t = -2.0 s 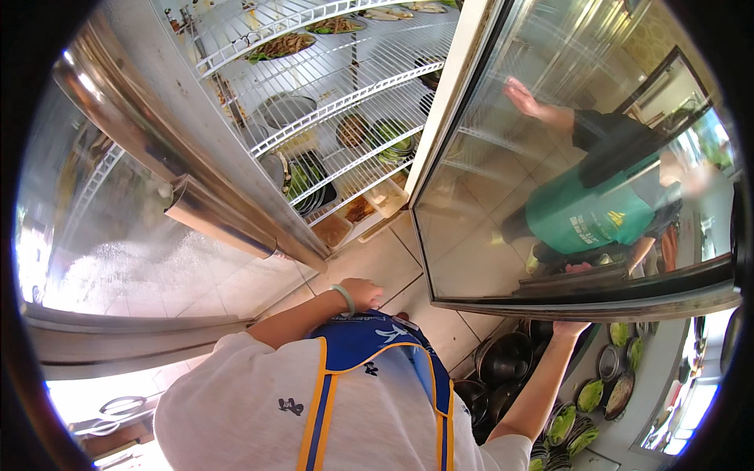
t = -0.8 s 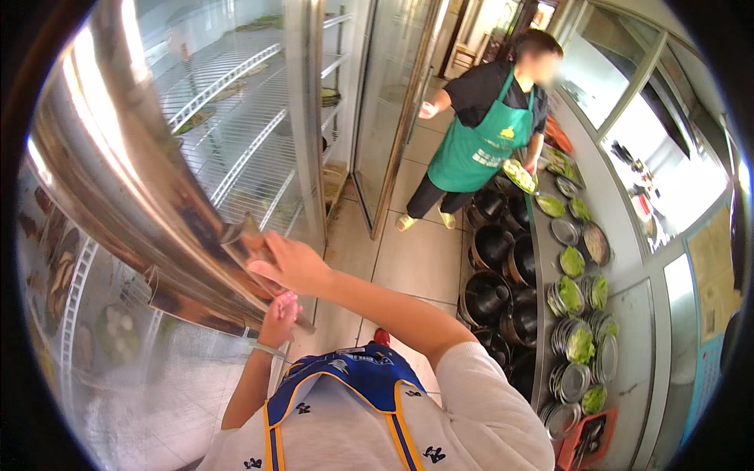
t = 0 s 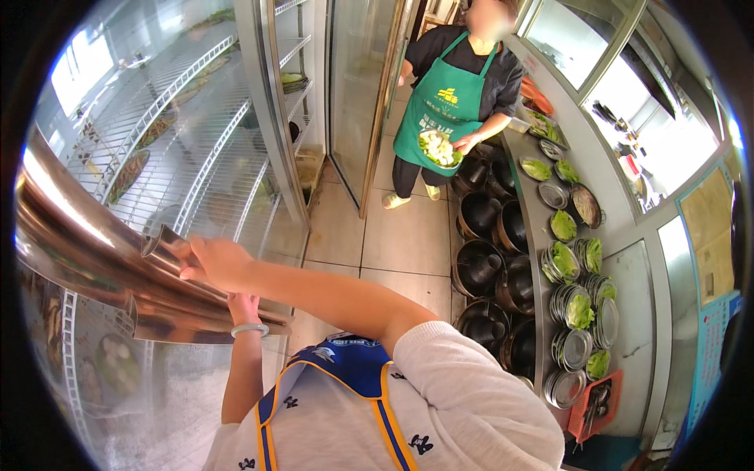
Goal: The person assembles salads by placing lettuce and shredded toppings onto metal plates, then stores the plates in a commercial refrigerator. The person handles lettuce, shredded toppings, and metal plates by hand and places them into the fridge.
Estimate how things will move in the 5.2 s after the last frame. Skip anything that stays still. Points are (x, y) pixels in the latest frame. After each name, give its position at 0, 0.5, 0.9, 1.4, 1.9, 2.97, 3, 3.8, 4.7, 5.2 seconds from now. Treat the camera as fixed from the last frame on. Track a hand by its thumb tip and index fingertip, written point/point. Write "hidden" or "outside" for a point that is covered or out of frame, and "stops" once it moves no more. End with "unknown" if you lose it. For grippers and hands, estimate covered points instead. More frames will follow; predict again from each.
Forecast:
glass refrigerator door: (174, 151) (200, 194) (200, 194) (200, 194) (200, 194) (200, 194) (200, 194) (200, 194) hidden hidden
left hand: (240, 278)/(239, 273) (238, 276)/(235, 270) (268, 297)/(256, 291) (323, 320)/(321, 325) (352, 298)/(349, 302) (371, 230)/(367, 236) (369, 229)/(365, 235) (414, 216)/(412, 220) (483, 195)/(482, 193) (503, 190)/(502, 197)
right hand: (185, 276)/(193, 252) (229, 283)/(230, 266) (425, 330)/(430, 330) (453, 367)/(454, 370) (484, 339)/(484, 342) (474, 289)/(474, 294) (474, 286)/(473, 291) (545, 229)/(546, 229) (561, 235)/(562, 236) (568, 216)/(573, 216)

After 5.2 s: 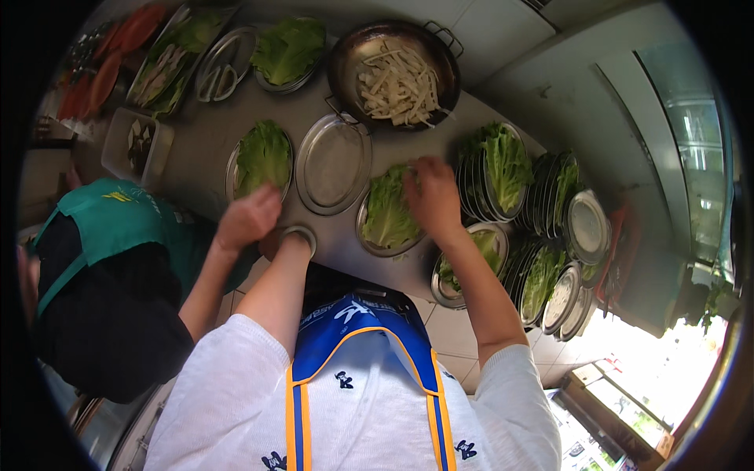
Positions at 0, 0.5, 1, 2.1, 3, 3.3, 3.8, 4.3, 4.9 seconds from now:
handful of pale food strips: hidden hidden (406, 90) (421, 88) (391, 215) (394, 211) (395, 213) (403, 210) (401, 212)
left hand: (286, 203)/(295, 199) (260, 186)/(273, 173) (249, 186)/(260, 172) (344, 120)/(384, 127) (262, 200)/(275, 188) (267, 201)/(275, 189) (301, 241)/(303, 236) (387, 227)/(382, 217) (350, 259)/(351, 254)
right hand: (409, 179)/(415, 163) (385, 100)/(412, 69) (405, 83)/(414, 61) (418, 66)/(424, 55) (403, 213)/(401, 191) (416, 194)/(416, 180) (412, 221)/(407, 212) (427, 175)/(427, 161) (394, 110)/(408, 73)

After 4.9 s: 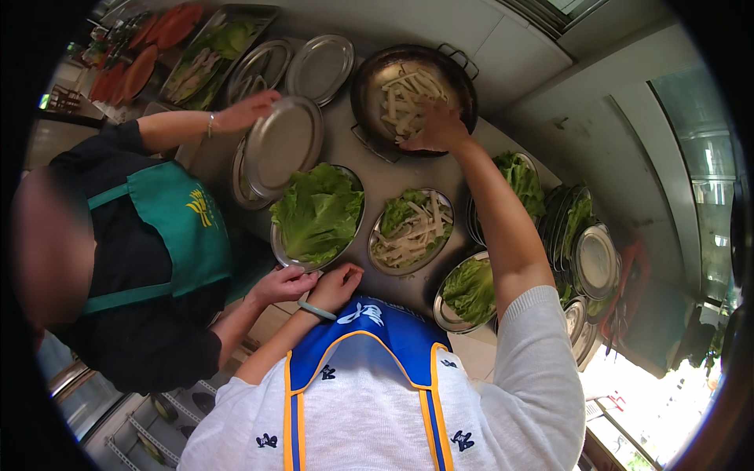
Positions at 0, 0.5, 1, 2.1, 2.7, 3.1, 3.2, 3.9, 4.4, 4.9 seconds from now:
handful of pale food strips: (415, 104) (414, 107) (418, 108) (430, 111) (348, 191) (338, 187) (338, 184) (341, 193) (342, 192) (354, 190)
left hand: (359, 275)/(360, 271) (351, 272)/(351, 268) (311, 245)/(299, 241) (326, 234)/(319, 229) (327, 234)/(322, 228) (330, 234)/(324, 229) (324, 233)/(314, 226) (340, 185)/(339, 177) (337, 194)/(340, 181) (319, 197)/(317, 186)
right hand: (414, 136)/(429, 101) (429, 121)/(433, 96) (417, 109)/(427, 85) (430, 97)/(435, 84) (348, 188)/(350, 169) (342, 196)/(351, 170) (342, 191)/(353, 167) (355, 183)/(353, 164) (364, 176)/(361, 167) (425, 142)/(428, 133)

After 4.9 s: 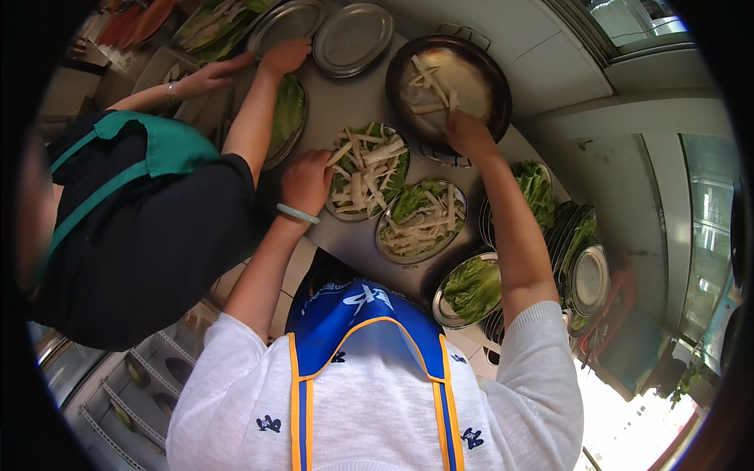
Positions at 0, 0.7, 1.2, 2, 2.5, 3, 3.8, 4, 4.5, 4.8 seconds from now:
small bunch of pale food strips: (432, 91) (425, 92) (443, 107) (422, 212) (425, 215) (425, 215) (425, 215) (425, 215) hidden hidden
left hand: (332, 171)/(331, 160) (357, 162)/(357, 152) (359, 168)/(359, 152) (407, 237)/(416, 219) (396, 123)/(381, 109) (391, 117)/(382, 109) (376, 142)/(375, 139) (409, 132)/(401, 126) (432, 112)/(422, 103) (427, 186)/(423, 184)
right hand: (448, 132)/(453, 124) (426, 97)/(441, 82) (447, 96)/(453, 89) (437, 210)/(439, 193) (421, 109)/(425, 95) (416, 139)/(424, 134) (464, 97)/(458, 111) (441, 171)/(446, 177) (427, 218)/(430, 207) (439, 163)/(448, 153)

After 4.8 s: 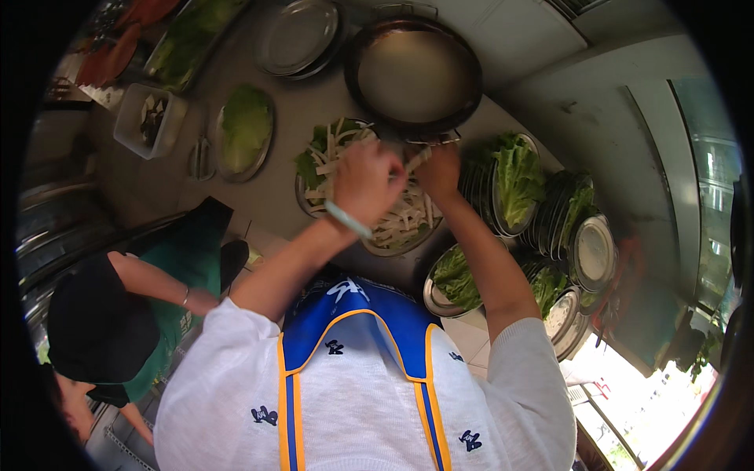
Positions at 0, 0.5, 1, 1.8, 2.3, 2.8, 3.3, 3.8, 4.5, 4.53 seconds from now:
oval metal plate lined with lettuce: (337, 168) (337, 168) (337, 168) (337, 168) (337, 168) (337, 168) (337, 168) (340, 166) (325, 178) (322, 179)
handful of pale food strips: (333, 157) (333, 157) (333, 157) (333, 157) (333, 157) (333, 157) (333, 157) (340, 172) (318, 192) (315, 194)
left hand: (399, 174)/(395, 173) (334, 180)/(334, 169) (300, 142)/(305, 135) (301, 160)/(298, 156) (302, 161)/(299, 159) (338, 175)/(333, 169) (329, 184)/(322, 167) (297, 183)/(300, 183) (288, 202)/(288, 189) (286, 206)/(286, 192)
right hand: (415, 148)/(423, 136) (419, 192)/(425, 188) (384, 213)/(379, 204) (416, 237)/(408, 231) (419, 224)/(419, 216) (432, 198)/(435, 193) (432, 202)/(434, 196) (426, 229)/(425, 220) (429, 196)/(432, 188) (436, 197)/(439, 190)

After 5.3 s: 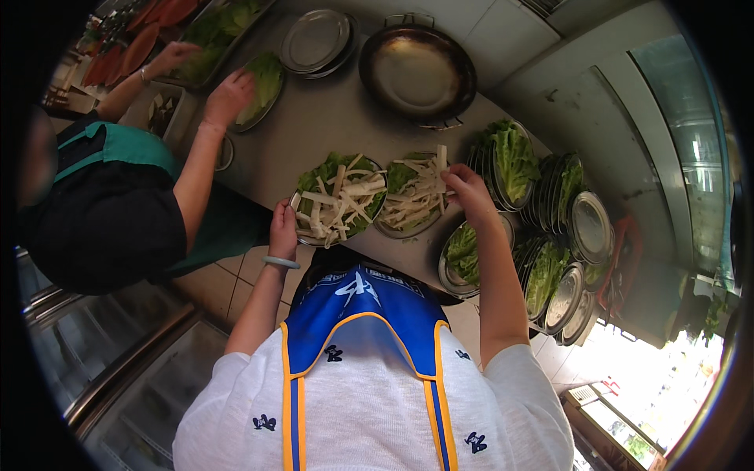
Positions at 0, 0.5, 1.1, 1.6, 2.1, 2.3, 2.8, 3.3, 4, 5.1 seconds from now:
oval metal plate lined with lettuce: (338, 199) (346, 204) (357, 213) (334, 206) (346, 211) (348, 208) (319, 208) (318, 214) (313, 288) (300, 321)
handful of pale food strips: (339, 201) (345, 208) (356, 214) (334, 208) (342, 215) (347, 209) (319, 208) (319, 216) (312, 304) (297, 344)
left hand: (288, 206)/(295, 199) (295, 204)/(303, 198) (304, 205)/(311, 199) (281, 208)/(287, 200) (299, 202)/(308, 196) (292, 204)/(301, 197) (268, 211)/(273, 203) (266, 222)/(273, 215) (276, 319)/(277, 307) (268, 351)/(269, 340)
right hand: (444, 174)/(444, 173) (407, 187)/(414, 177) (426, 161)/(426, 165) (443, 193)/(451, 188) (366, 206)/(371, 197) (415, 191)/(422, 189) (416, 182)/(420, 179) (435, 185)/(436, 179) (403, 227)/(403, 222) (410, 217)/(406, 215)

